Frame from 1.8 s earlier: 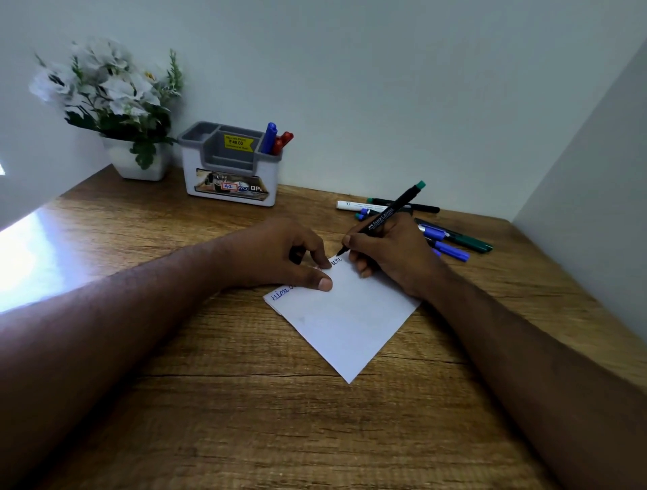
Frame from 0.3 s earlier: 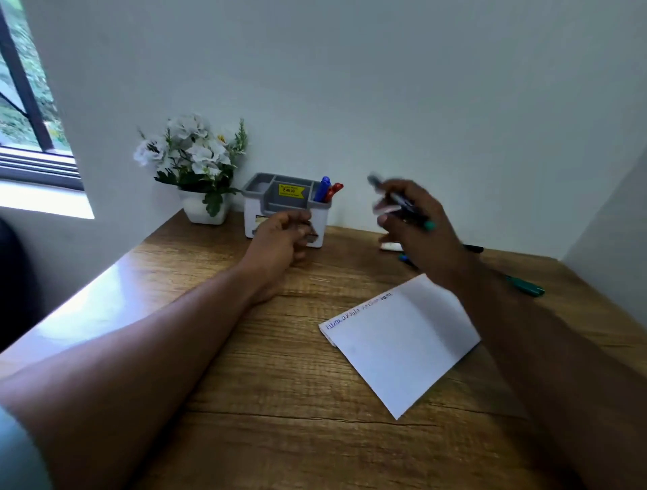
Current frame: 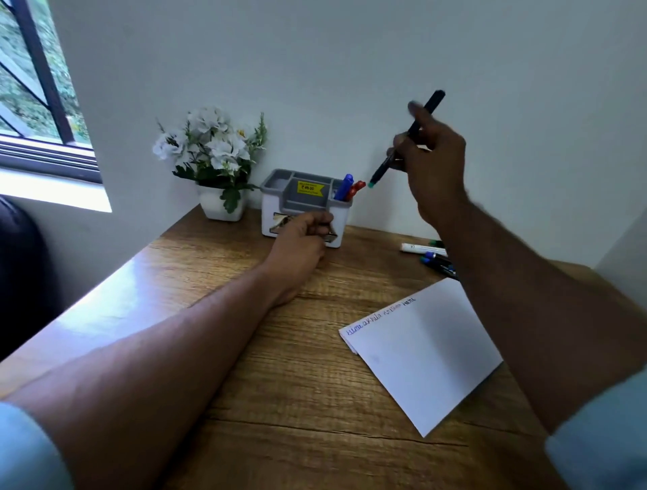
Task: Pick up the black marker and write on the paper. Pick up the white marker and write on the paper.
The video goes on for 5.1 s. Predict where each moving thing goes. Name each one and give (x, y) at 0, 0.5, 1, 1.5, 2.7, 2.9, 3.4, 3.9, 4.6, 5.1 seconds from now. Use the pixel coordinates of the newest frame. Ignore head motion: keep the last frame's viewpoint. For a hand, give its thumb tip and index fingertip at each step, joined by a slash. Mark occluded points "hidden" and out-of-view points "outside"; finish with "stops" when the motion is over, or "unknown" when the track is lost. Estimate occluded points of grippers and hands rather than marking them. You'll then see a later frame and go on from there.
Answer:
black marker with teal end: (406, 138) (357, 173) stops
white marker with black cap: (421, 250) (421, 250) (414, 250) (453, 272) (463, 268) (458, 270) (462, 268) (465, 265) stops
left hand: (318, 245)/(334, 218) (323, 246)/(340, 221) (350, 266)/(371, 249) (404, 278)/(424, 266) (406, 328)/(404, 309) stops
right hand: (396, 145)/(418, 107) (379, 161)/(368, 168) (405, 247)/(414, 246) (413, 262)/(419, 269) (421, 280)/(422, 289) (417, 283)/(418, 291) (421, 281)/(423, 291) (424, 278)/(427, 290) stops

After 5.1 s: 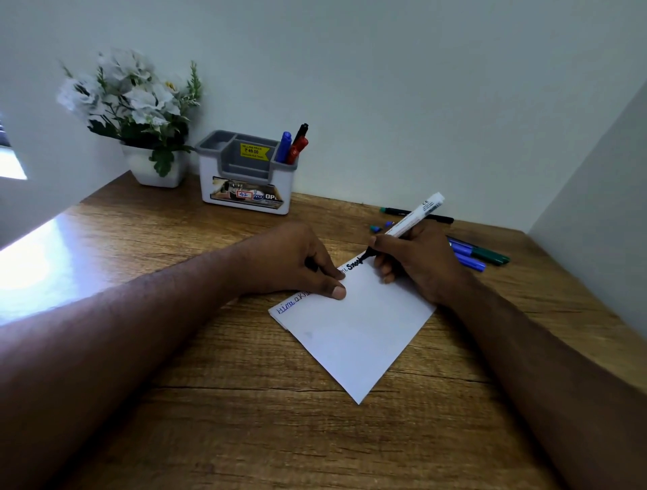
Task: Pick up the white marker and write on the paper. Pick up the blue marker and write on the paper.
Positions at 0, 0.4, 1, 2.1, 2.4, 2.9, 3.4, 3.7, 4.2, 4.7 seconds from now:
white marker with black cap: (404, 224) (406, 225) (420, 206) (343, 215) (341, 224) (321, 137) (266, 132) (258, 158) stops
slim marker with blue cap: (465, 261) (465, 261) (465, 261) (465, 261) (465, 261) (465, 261) (465, 261) (465, 261) (418, 238) (422, 217)
left hand: (345, 289)/(348, 273) (345, 289)/(347, 274) (343, 273)/(354, 241) (317, 251)/(323, 157) (312, 249)/(329, 168) (352, 279)/(364, 252) (335, 272)/(353, 260) (330, 266)/(358, 257) (337, 269)/(362, 259) (358, 265)/(350, 253)
right hand: (370, 238)/(373, 250) (372, 237)/(374, 247) (378, 212)/(385, 216) (308, 219)/(314, 231) (300, 225)/(304, 238) (321, 157)/(302, 98) (257, 112)/(269, 82) (355, 127)/(352, 126) (425, 252)/(417, 246) (387, 217)/(394, 226)

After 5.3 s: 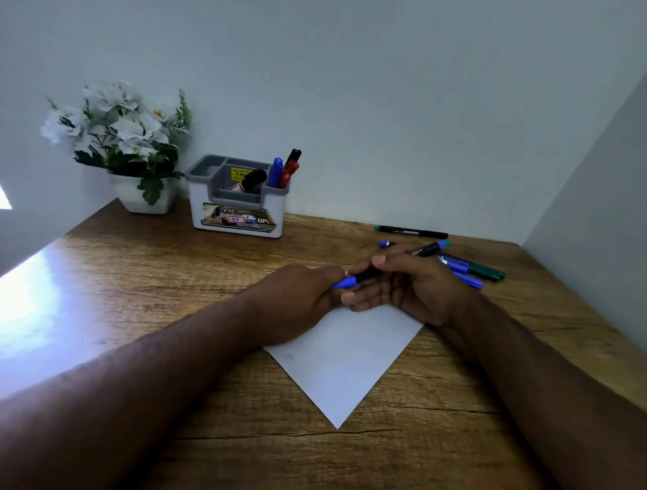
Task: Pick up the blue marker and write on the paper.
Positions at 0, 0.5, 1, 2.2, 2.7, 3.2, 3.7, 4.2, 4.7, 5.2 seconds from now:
slim marker with blue cap: (389, 266) (405, 234) (396, 239) (400, 239) (401, 238) (403, 237) (405, 235) (405, 234) (408, 232) (412, 232)
left hand: (350, 290)/(346, 289) (367, 313)/(337, 312) (361, 307)/(323, 320) (350, 301)/(332, 309) (349, 303)/(330, 311) (349, 303)/(328, 315) (349, 304)/(326, 316) (350, 303)/(324, 313) (360, 305)/(349, 284) (359, 284)/(345, 293)
right hand: (367, 264)/(351, 275) (371, 248)/(373, 248) (367, 252)/(365, 260) (369, 252)/(369, 259) (371, 251)/(371, 258) (372, 250)/(372, 256) (376, 247)/(374, 255) (376, 246)/(374, 253) (379, 246)/(377, 255) (380, 237)/(382, 243)

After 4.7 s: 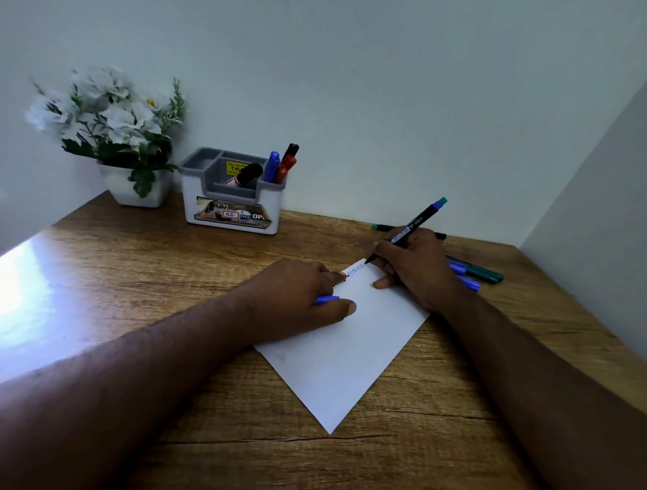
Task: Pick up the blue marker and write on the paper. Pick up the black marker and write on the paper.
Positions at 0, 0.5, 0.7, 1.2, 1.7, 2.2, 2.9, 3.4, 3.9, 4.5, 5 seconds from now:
slim marker with blue cap: (406, 231) (410, 232) (403, 234) (372, 259) (420, 209) (263, 118) (204, 179) stops
slim marker with blue cap: hidden hidden hidden hidden hidden hidden (399, 244) (420, 194) (382, 245) (360, 261) (339, 269)
left hand: (355, 304)/(345, 282) (355, 284)/(340, 293) (354, 281)/(338, 290) (346, 290)/(344, 285) (342, 272)/(338, 238) (312, 295)/(325, 282) (312, 288)/(326, 275) (320, 245)/(332, 215) (321, 253)/(340, 251) (303, 292)/(289, 272) (297, 287)/(287, 279)
right hand: (376, 245)/(373, 254) (378, 235)/(379, 242) (369, 240)/(374, 248) (329, 271)/(339, 274) (386, 207)/(386, 212) (274, 123)/(300, 35) (392, 248)/(391, 246) (410, 184)/(425, 188) (350, 238)/(331, 250) (317, 286)/(315, 289) (294, 292)/(292, 296)

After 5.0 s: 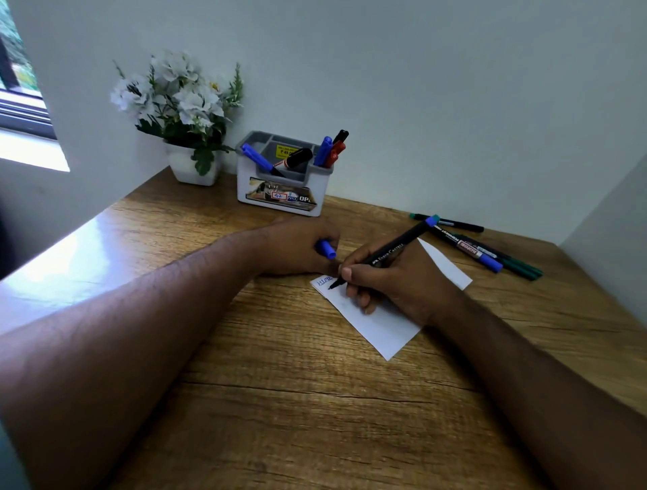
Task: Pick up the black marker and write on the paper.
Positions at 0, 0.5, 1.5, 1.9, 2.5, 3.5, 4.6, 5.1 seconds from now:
slim marker with blue cap: (386, 252) (385, 257) (390, 248) (390, 248) (392, 245) (395, 243) (377, 233) (358, 213)
left hand: (342, 267)/(334, 258) (342, 267)/(327, 258) (346, 271)/(324, 258) (345, 270)/(326, 258) (346, 270)/(324, 258) (348, 267)/(326, 258) (345, 254)/(346, 244) (332, 231)/(333, 219)
right hand: (343, 270)/(340, 274) (340, 274)/(337, 278) (346, 266)/(344, 272) (346, 266)/(345, 273) (351, 263)/(347, 273) (355, 261)/(352, 272) (343, 229)/(354, 229) (329, 209)/(338, 209)

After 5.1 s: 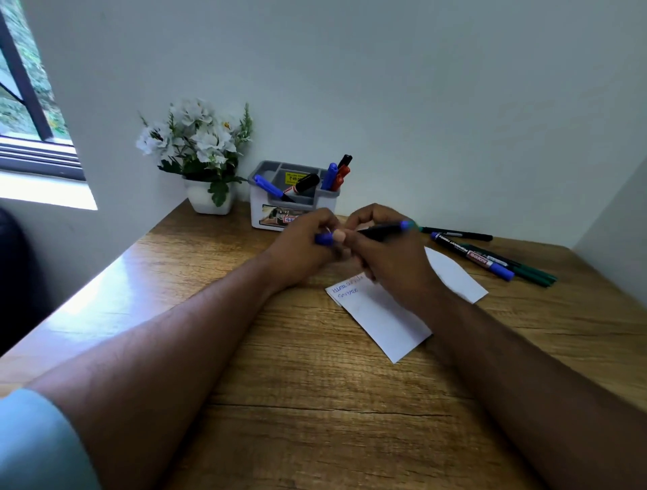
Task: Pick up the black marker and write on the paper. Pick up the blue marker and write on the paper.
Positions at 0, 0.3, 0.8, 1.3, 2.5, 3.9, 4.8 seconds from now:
slim marker with blue cap: (366, 232) (354, 160) (273, 134) (288, 149) (280, 181) stops
thick blue marker with silver label: (473, 257) hidden hidden hidden (460, 246) (432, 238) (405, 257)
left hand: (342, 250)/(342, 238) (294, 212)/(296, 213) (293, 217)/(294, 218) (299, 217)/(302, 221) (365, 256)/(371, 250) (352, 259)/(347, 254) (351, 277)/(344, 267)
right hand: (338, 231)/(347, 230) (333, 222)/(334, 148) (288, 156)/(272, 113) (301, 157)/(269, 87) (451, 247)/(469, 247) (396, 238)/(398, 248) (374, 257)/(374, 271)

